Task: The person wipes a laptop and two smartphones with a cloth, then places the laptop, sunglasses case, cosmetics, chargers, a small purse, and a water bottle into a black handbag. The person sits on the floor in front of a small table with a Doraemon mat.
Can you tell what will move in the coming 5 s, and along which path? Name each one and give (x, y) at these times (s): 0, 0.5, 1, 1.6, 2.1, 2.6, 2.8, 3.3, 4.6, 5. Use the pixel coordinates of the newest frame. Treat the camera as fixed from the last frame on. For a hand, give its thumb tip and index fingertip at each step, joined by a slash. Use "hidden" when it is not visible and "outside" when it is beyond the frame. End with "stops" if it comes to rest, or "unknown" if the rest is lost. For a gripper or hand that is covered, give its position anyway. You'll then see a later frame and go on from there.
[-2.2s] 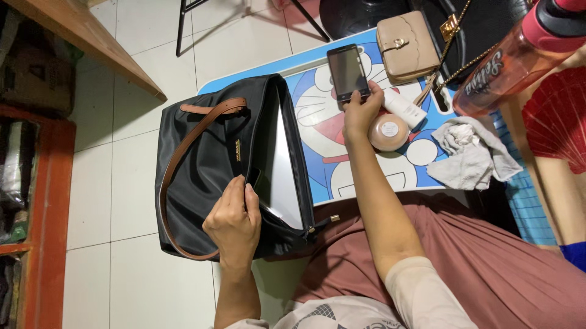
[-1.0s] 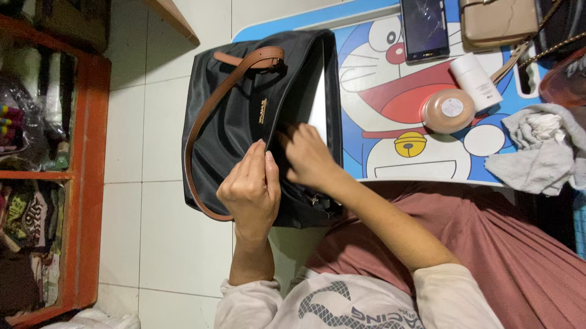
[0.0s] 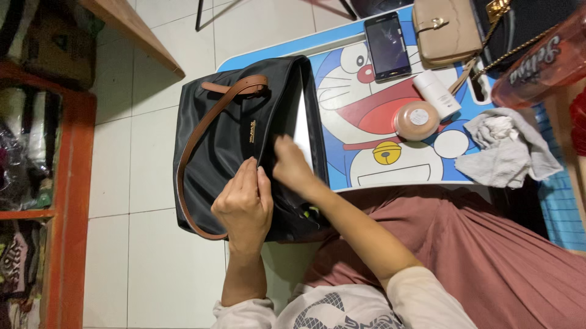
black Samsung smartphone: hidden (373, 114) (379, 113) (414, 100) (410, 93) stops
round peach powder compact: (417, 121) (417, 121) (417, 121) (468, 116) (470, 107) stops
white cosmetic tube: (436, 94) (436, 94) (436, 94) (470, 78) (463, 70) stops
dark red lip gloss with silver cap: hidden hidden hidden (283, 190) (304, 171) (325, 152) (417, 122) (442, 129) (423, 70) (419, 82)
left hand: (257, 166)/(252, 158) (260, 165)/(255, 157) (261, 162)/(257, 155) (245, 171)/(242, 162) (253, 173)/(248, 164) (254, 173)/(250, 164) (256, 172)/(252, 164) stops
right hand: (270, 158)/(270, 139) (382, 131)/(389, 117) (363, 139)/(392, 121) (396, 130)/(432, 115) (276, 200)/(275, 174) (315, 159)/(314, 144) (411, 126)/(419, 115) (428, 144)/(447, 136) (414, 103)/(421, 98) (413, 108)/(421, 96)

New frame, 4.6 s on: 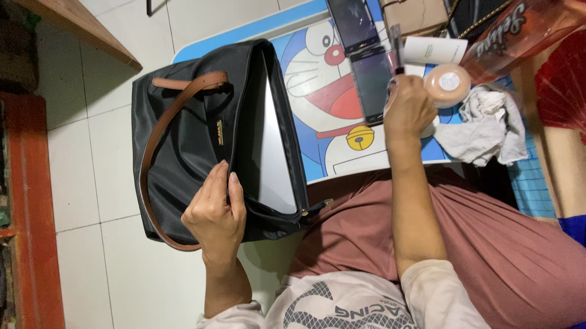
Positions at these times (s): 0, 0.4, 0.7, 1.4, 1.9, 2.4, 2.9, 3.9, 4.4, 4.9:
dark red lip gloss with silver cap: (397, 53) (394, 66) (398, 75) stops
left hand: (228, 173)/(223, 164) (228, 174)/(223, 165) (227, 174)/(222, 165) (228, 175)/(222, 167) (202, 174)/(200, 164) (206, 181)/(202, 166) (214, 175)/(210, 164) (230, 171)/(226, 166) stops
right hand: (391, 86)/(397, 80) (390, 92)/(397, 79) (342, 115)/(341, 96) (317, 68)/(321, 39) (310, 102)/(310, 82) (244, 118)/(235, 93) (234, 124)/(239, 84) (409, 161)/(428, 124) (391, 165)/(395, 151) (401, 177)/(407, 160)

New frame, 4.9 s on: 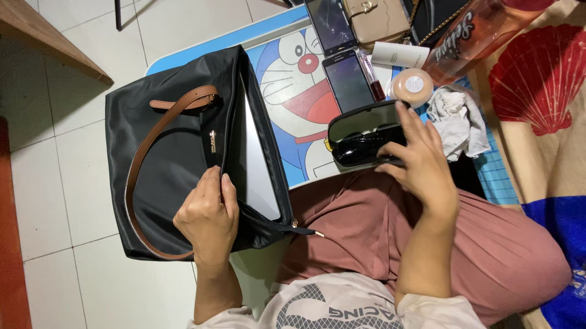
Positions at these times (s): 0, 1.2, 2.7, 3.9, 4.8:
black handbag with brown straps: (199, 155) (197, 155) (187, 160) (184, 163) (174, 169)
glossy black sunglasses case: (368, 137) (352, 140) stops
slim pink cosmetic stick: hidden hidden hidden (261, 117) (334, 68)
left hand: (221, 173)/(215, 168) (191, 182)/(186, 174) (198, 182)/(193, 173) (202, 181)/(197, 175) (210, 185)/(202, 178)
right hand: (381, 171)/(385, 154) (193, 164)/(181, 144) (208, 182)/(209, 171) (283, 128)/(278, 107) (348, 81)/(349, 67)

